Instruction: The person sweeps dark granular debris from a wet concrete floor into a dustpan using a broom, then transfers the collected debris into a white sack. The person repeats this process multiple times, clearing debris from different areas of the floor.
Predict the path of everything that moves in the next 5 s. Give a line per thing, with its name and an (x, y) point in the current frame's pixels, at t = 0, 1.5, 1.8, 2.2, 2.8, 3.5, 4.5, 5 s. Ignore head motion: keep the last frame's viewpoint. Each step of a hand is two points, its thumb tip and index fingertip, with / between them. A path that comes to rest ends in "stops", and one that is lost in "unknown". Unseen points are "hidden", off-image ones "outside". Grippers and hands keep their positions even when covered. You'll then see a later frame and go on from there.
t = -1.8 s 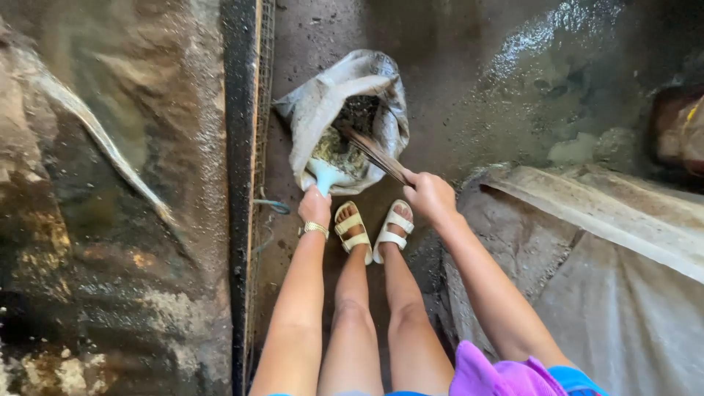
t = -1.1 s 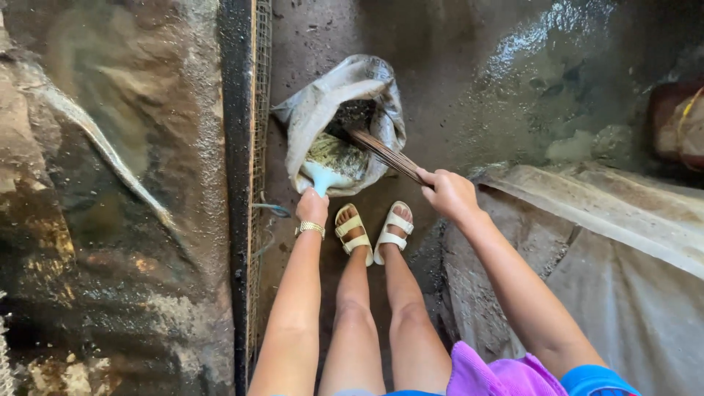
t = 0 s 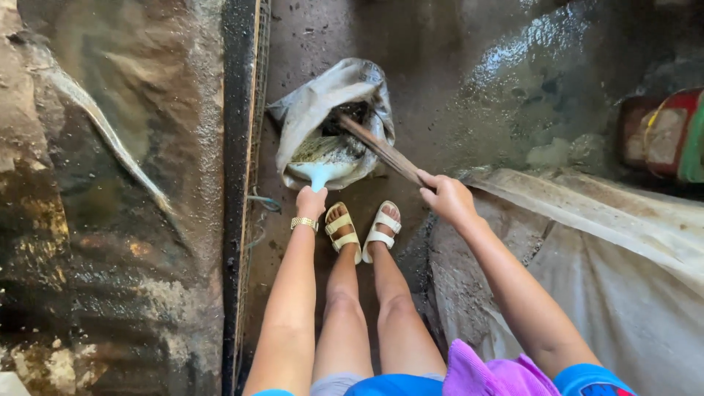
light blue plastic dustpan: (324, 161) (337, 141) (338, 142) (335, 142) (322, 149) (322, 147) (344, 177) (284, 269)
short brown stick broom: (382, 148) (358, 133) (358, 136) (357, 131) (353, 146) (358, 144) (421, 149) (381, 133)
left hand: (326, 191)/(318, 193) (334, 178)/(330, 177) (333, 177)/(330, 176) (331, 176)/(327, 176) (333, 178)/(325, 180) (333, 179)/(325, 181) (348, 200)/(349, 215) (307, 306)/(312, 318)
right hand: (423, 192)/(418, 173) (379, 164)/(379, 151) (379, 167)/(378, 156) (379, 163)/(378, 151) (378, 168)/(377, 157) (382, 173)/(379, 159) (474, 189)/(472, 166) (448, 164)/(435, 140)

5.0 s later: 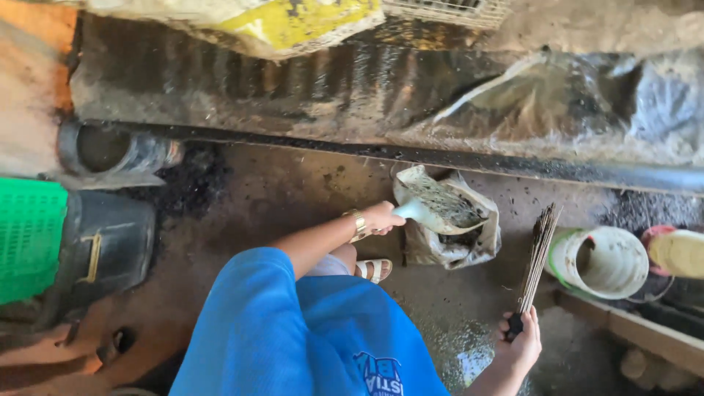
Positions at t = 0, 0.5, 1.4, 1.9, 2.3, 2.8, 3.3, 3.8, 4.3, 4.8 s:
light blue plastic dustpan: (438, 208) (330, 171) (202, 112) (171, 124) (145, 140) (150, 137) (115, 138) (83, 123) (68, 113) (34, 128)
short brown stick broom: (535, 270) (488, 223) (414, 203) (461, 151) (312, 131) (396, 137) (314, 130) (280, 123) (246, 116) (247, 135)
left hand: (404, 222)/(392, 225) (301, 205)/(295, 210) (184, 151)/(182, 158) (159, 171)/(159, 180) (144, 184)/(147, 191) (148, 182)/(150, 194) (118, 185)/(119, 197) (75, 166)/(77, 177) (63, 157)/(69, 164) (41, 168)/(49, 182)
right hand: (525, 313)/(530, 303) (489, 274)/(493, 262) (400, 239)/(418, 238) (476, 158)/(487, 165) (327, 137)/(341, 135) (408, 126)/(425, 118) (329, 122)/(344, 117) (236, 118)/(255, 113) (266, 115)/(257, 129) (256, 138)/(267, 139)

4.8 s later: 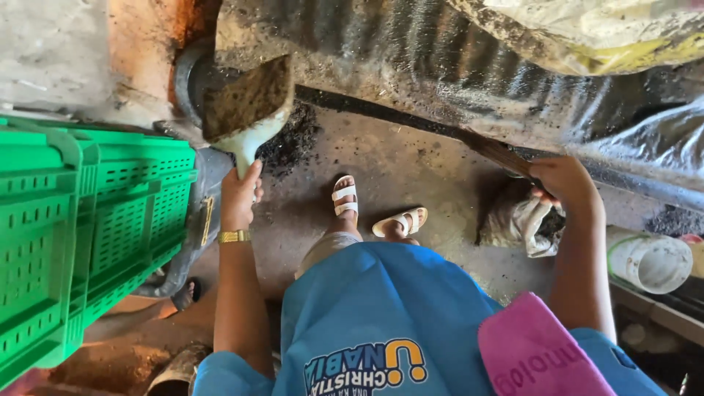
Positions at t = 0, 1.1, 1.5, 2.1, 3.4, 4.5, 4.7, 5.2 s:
light blue plastic dustpan: (249, 108) (277, 92) (281, 98) (255, 96) (265, 120) (309, 137) (307, 136) (304, 129)
short brown stick broom: (503, 157) (592, 181) (502, 144) (431, 143) (511, 182) (416, 149) (379, 132) (316, 134)
left hand: (260, 160)/(257, 172) (272, 143)/(267, 155) (277, 148)/(271, 158) (260, 151)/(259, 165) (266, 169)/(265, 180) (303, 166)/(289, 172) (301, 164)/(289, 170) (297, 157)/(289, 165)
right hand: (530, 170)/(529, 168) (605, 202)/(592, 216) (478, 155)/(478, 162) (447, 167)/(448, 172) (537, 202)/(532, 207) (435, 168)/(434, 173) (385, 149)/(386, 158) (327, 159)/(337, 155)

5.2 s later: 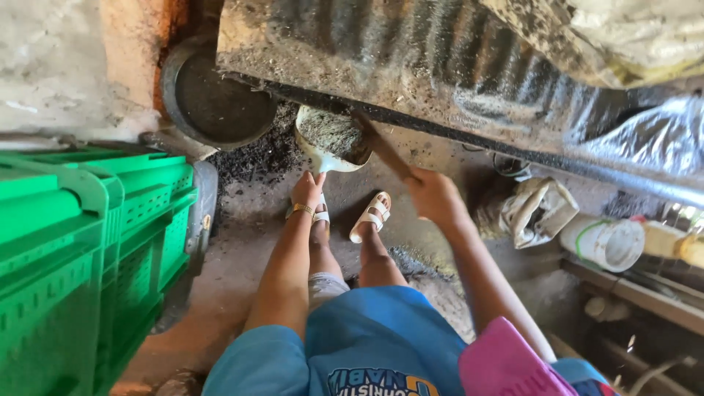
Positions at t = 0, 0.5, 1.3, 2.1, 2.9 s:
short brown stick broom: (386, 152) (411, 141) (410, 145) (396, 137) (403, 142)
left hand: (327, 169)/(314, 176) (329, 169)/(318, 176) (333, 174)/(321, 180) (321, 169)/(311, 175) (313, 179)/(305, 185)
right hand: (405, 180)/(405, 174) (438, 168)/(437, 156) (451, 177)/(441, 159) (436, 165)/(423, 149) (442, 174)/(432, 155)

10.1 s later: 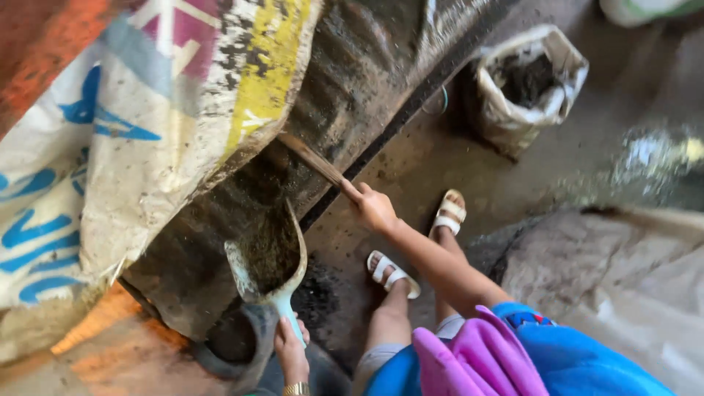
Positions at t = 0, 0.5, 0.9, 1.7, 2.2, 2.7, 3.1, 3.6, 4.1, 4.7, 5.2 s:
light blue plastic dustpan: (267, 255) (251, 259) (287, 241) (293, 181) (278, 216) (265, 226) (267, 225) (282, 202) (309, 176) (318, 163) (314, 150)
short brown stick broom: (321, 166) (346, 111) (340, 91) (354, 83) (334, 92) (330, 97) (338, 99) (335, 99) (325, 96) (339, 106) (353, 97)
left hand: (282, 316)/(296, 314) (258, 317)/(273, 316) (293, 303)/(306, 302) (301, 236)/(311, 240) (285, 268)/(297, 272) (273, 281)/(285, 284) (273, 280)/(285, 281) (284, 258)/(292, 266) (306, 232)/(313, 241) (318, 213)/(319, 223) (310, 191)/(307, 201)
right hand: (351, 201)/(342, 178) (390, 159)/(378, 140) (390, 119)/(375, 103) (385, 138)/(379, 113) (359, 155)/(355, 131) (351, 150)/(347, 127) (369, 138)/(357, 118) (369, 128)/(356, 111) (364, 113)/(350, 103) (388, 124)/(373, 112) (404, 138)/(386, 117)

